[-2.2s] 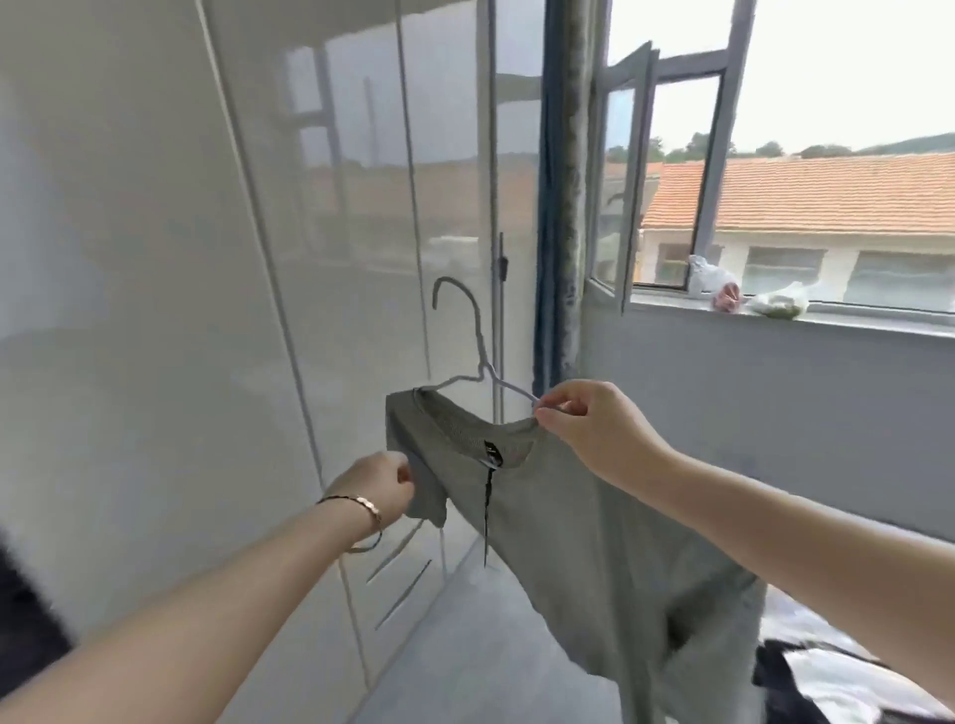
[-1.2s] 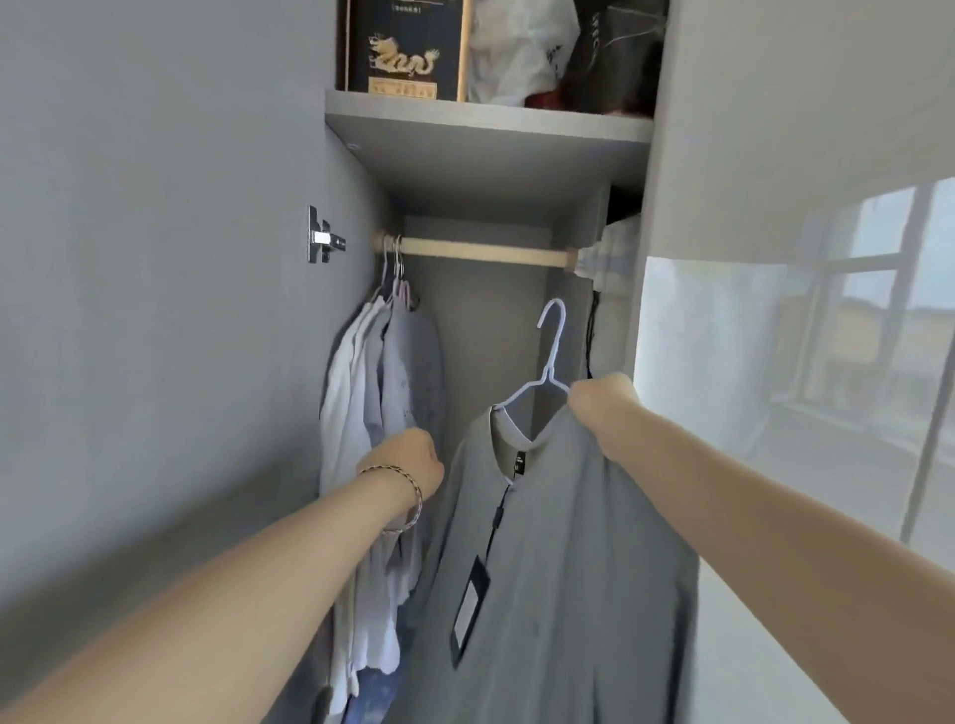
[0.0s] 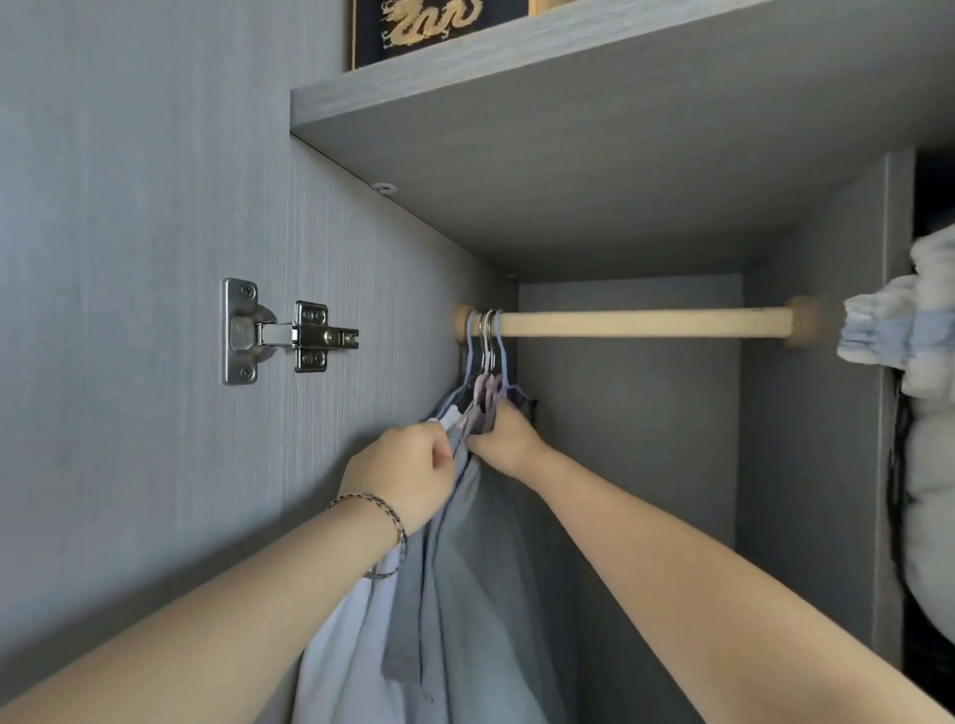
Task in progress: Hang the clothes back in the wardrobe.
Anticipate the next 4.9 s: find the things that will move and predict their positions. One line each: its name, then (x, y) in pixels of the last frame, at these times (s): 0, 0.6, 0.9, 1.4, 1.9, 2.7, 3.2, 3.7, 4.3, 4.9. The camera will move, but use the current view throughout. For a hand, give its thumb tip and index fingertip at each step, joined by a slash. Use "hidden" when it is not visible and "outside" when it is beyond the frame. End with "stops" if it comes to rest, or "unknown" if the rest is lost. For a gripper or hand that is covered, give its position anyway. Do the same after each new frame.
grey T-shirt on blue hanger: (492, 597) outside stops
left hand: (440, 447)/(449, 460) outside unknown
right hand: (463, 432)/(479, 421) outside unknown

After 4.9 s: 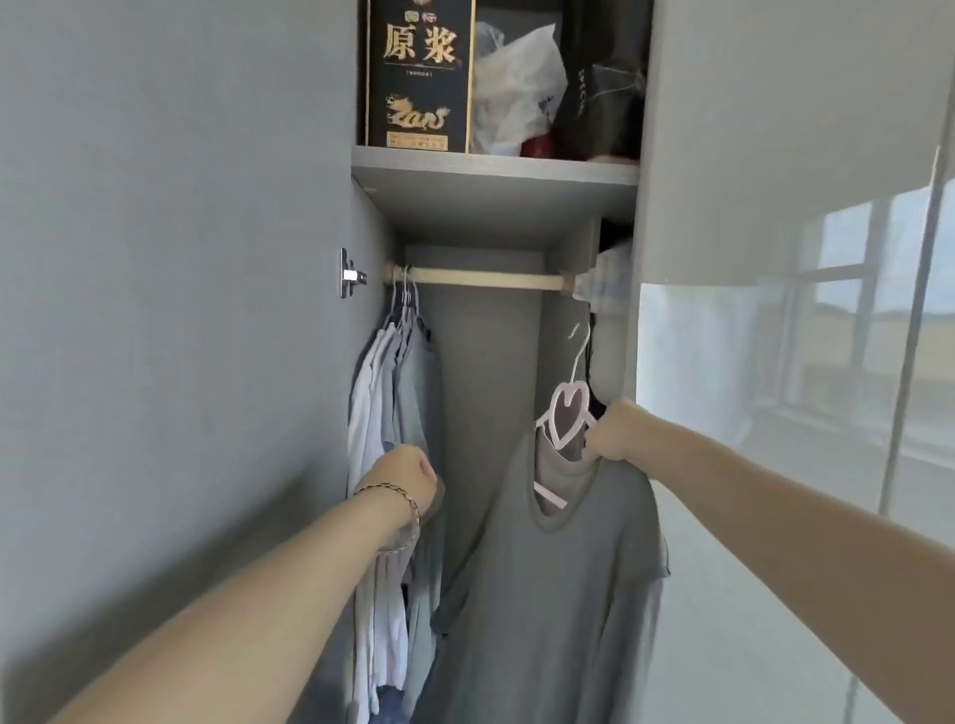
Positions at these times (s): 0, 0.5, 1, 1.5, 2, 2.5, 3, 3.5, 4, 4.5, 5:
olive T-shirt on pink heart hanger: (552, 597) (480, 440) (444, 424) (436, 441) stops
left hand: (415, 465)/(429, 482) (429, 367)/(441, 372) (412, 353)/(425, 353) (465, 400)/(468, 406) (819, 678)/(813, 691) unknown
right hand: (586, 444)/(598, 437) (472, 326)/(475, 323) (428, 334)/(430, 327) (475, 403)/(476, 415) outside unknown

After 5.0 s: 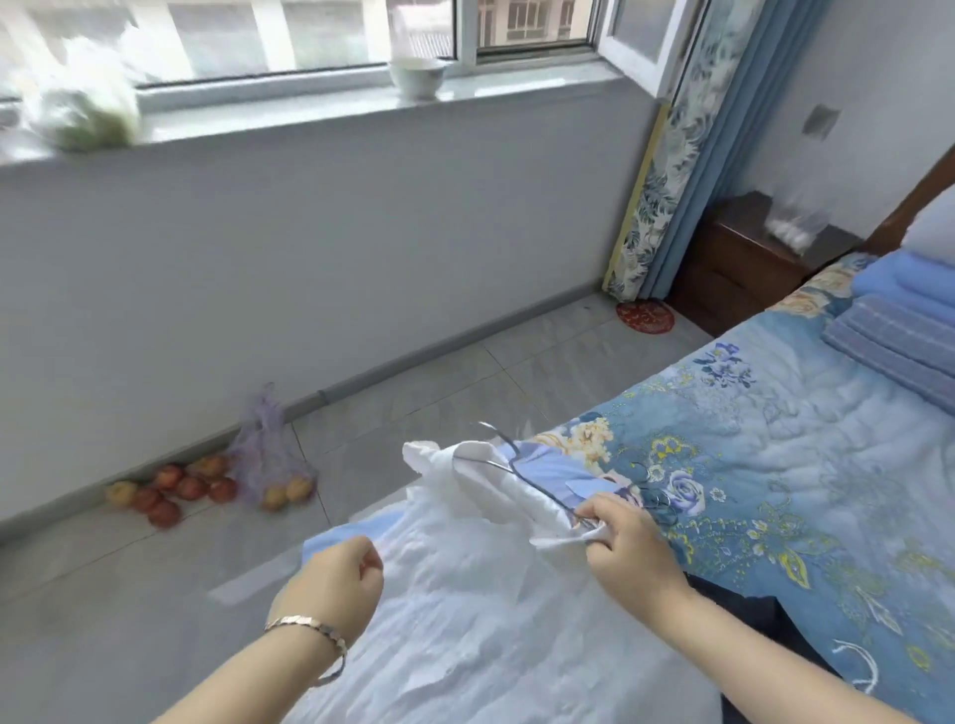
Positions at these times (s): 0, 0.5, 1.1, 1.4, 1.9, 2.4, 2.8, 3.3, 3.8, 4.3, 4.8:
white button-up shirt on hanger: (492, 620) outside hidden hidden hidden hidden hidden hidden hidden hidden hidden

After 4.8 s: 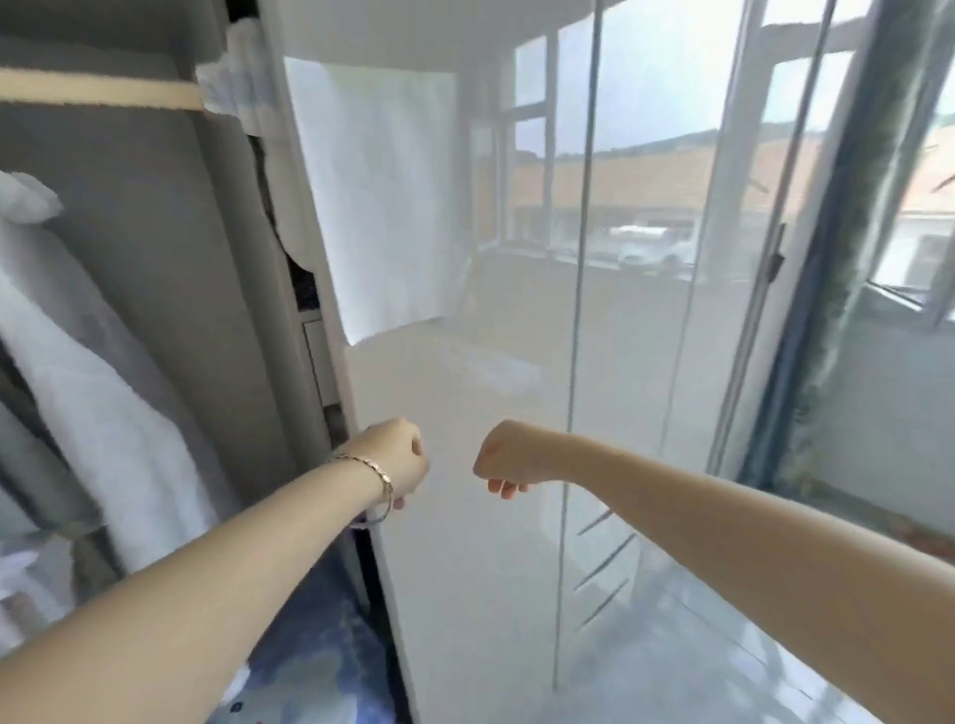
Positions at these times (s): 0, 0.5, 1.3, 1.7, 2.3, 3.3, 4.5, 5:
light blue shirt on pink hanger: hidden outside outside outside outside outside outside (723, 686)
left hand: (400, 455)/(408, 468) outside outside outside outside outside (865, 548)/(880, 567) outside
right hand: (477, 466)/(474, 481) outside unknown

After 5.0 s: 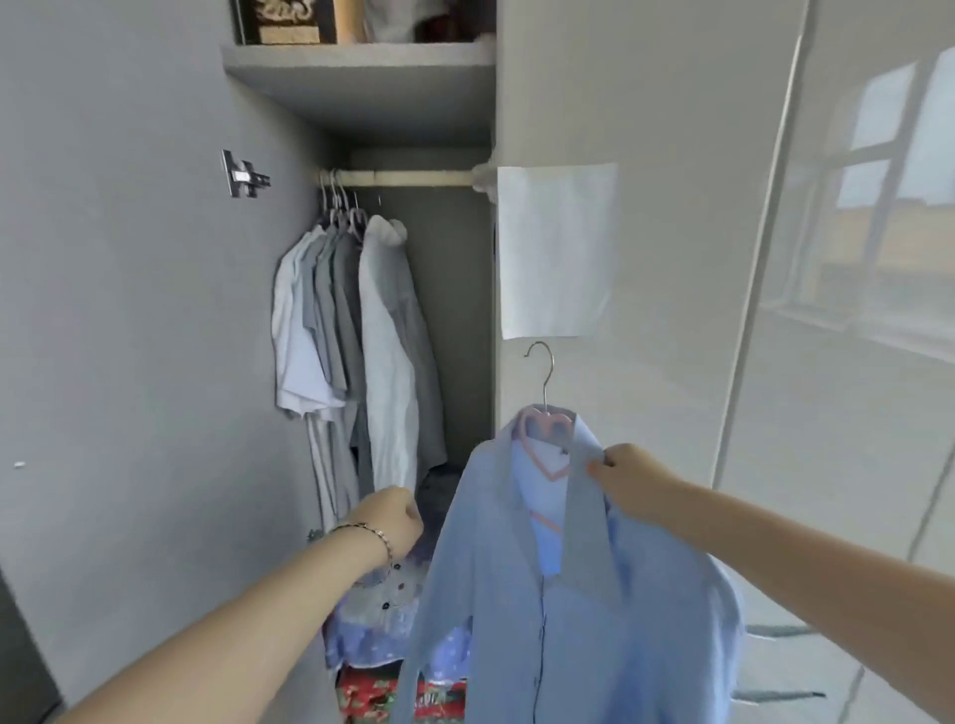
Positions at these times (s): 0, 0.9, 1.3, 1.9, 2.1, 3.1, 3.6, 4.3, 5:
light blue shirt on pink hanger: (575, 597) (427, 327) (405, 337) (379, 346) stops
left hand: (395, 510)/(405, 526) (305, 295)/(314, 307) (309, 286)/(320, 295) (398, 360)/(399, 371) (503, 436)/(502, 446) unknown
right hand: (585, 460)/(592, 482) (395, 213)/(402, 215) (363, 222)/(371, 226) (437, 354)/(441, 362) (537, 457)/(543, 470) unknown

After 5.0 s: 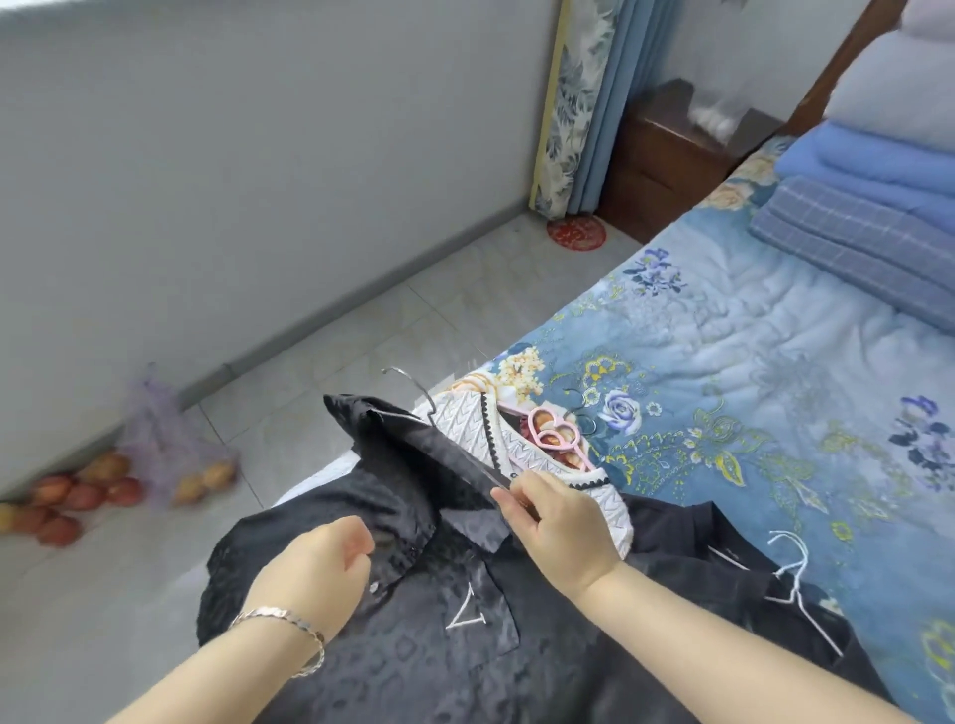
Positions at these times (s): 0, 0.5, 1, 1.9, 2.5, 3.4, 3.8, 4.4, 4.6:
black shirt with V logo on hanger: (433, 597) outside hidden hidden hidden hidden hidden hidden hidden

